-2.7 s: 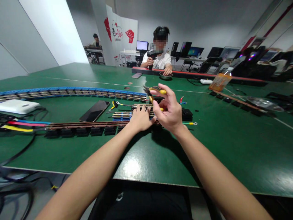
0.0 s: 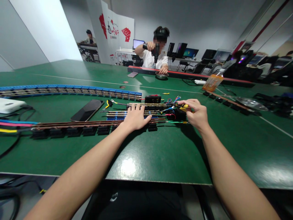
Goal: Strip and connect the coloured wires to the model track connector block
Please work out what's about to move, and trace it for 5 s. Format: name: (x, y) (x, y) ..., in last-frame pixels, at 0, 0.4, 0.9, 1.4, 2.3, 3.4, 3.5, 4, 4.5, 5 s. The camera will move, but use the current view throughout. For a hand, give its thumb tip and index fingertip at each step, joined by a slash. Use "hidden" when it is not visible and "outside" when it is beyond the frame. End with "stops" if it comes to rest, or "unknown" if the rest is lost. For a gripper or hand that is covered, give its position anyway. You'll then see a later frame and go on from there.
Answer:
yellow-handled pliers: (182, 106) (181, 108) (177, 109) (185, 105) (190, 106) (190, 103) (188, 103) (188, 101) stops
right hand: (187, 110)/(177, 104) (186, 112)/(175, 107) (181, 113)/(170, 107) (182, 105)/(182, 101) (192, 104)/(196, 102) (193, 102)/(195, 95) (191, 101)/(193, 95) (191, 98)/(192, 92) (190, 97)/(193, 92) (186, 99)/(184, 96)

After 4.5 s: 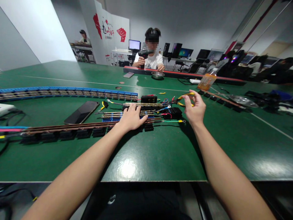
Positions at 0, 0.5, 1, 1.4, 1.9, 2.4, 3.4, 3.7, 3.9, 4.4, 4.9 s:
yellow-handled pliers: (183, 100) (181, 100) (175, 104) (172, 106) (169, 109) (173, 105) (182, 103) (180, 102) (180, 104) (179, 102) (178, 105)
right hand: (185, 96)/(188, 91) (181, 98)/(179, 96) (173, 106)/(170, 102) (171, 107)/(168, 104) (168, 111)/(164, 107) (171, 106)/(168, 103) (197, 93)/(190, 97) (183, 97)/(180, 96) (173, 103)/(176, 98) (178, 103)/(179, 95) (187, 105)/(188, 93)

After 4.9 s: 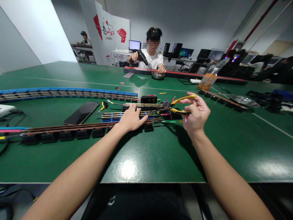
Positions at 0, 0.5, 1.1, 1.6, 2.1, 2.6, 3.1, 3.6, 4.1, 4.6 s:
yellow-handled pliers: (178, 105) (169, 110) (155, 120) (154, 120) (154, 120) (166, 116) (167, 114) (169, 113) (169, 113) (172, 110)
right hand: (187, 106)/(188, 94) (173, 110)/(173, 102) (150, 128)/(149, 124) (146, 134)/(147, 129) (147, 133)/(147, 128) (166, 116)/(164, 114) (172, 110)/(170, 110) (175, 109)/(173, 103) (176, 109)/(173, 104) (182, 102)/(178, 100)

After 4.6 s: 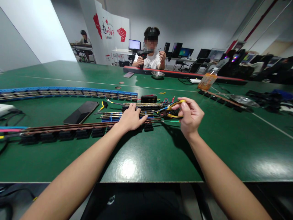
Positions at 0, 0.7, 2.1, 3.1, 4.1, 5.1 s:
yellow-handled pliers: (172, 110) (172, 110) (173, 111) (175, 114) (182, 118) (184, 130)
green wire with yellow sleeve and ring terminal: (174, 121) (174, 121) (174, 121) (174, 121) (179, 122) (175, 115)
right hand: (182, 102)/(178, 100) (180, 100)/(174, 102) (182, 100)/(180, 101) (172, 114)/(171, 106) (191, 114)/(187, 107) (173, 127)/(169, 130)

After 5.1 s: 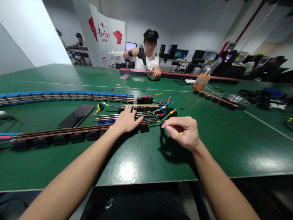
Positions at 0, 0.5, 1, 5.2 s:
yellow-handled pliers: (176, 130) (157, 130) (172, 123) (126, 109)
green wire with yellow sleeve and ring terminal: (168, 116) (168, 115) (170, 119) (164, 121)
left hand: (143, 117)/(136, 113) (143, 117)/(136, 112) (142, 117)/(136, 113) (147, 156)/(142, 153)
right hand: (166, 127)/(163, 130) (146, 147)/(145, 147) (179, 118)/(175, 116) (120, 116)/(127, 101)

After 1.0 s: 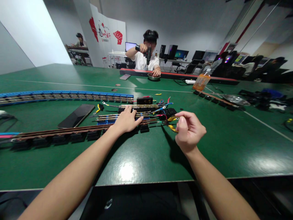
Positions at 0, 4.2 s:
yellow-handled pliers: (172, 123) (126, 109)
green wire with yellow sleeve and ring terminal: (170, 120) (165, 122)
left hand: (143, 117)/(136, 113) (147, 157)/(142, 153)
right hand: (179, 118)/(176, 117) (120, 116)/(127, 101)

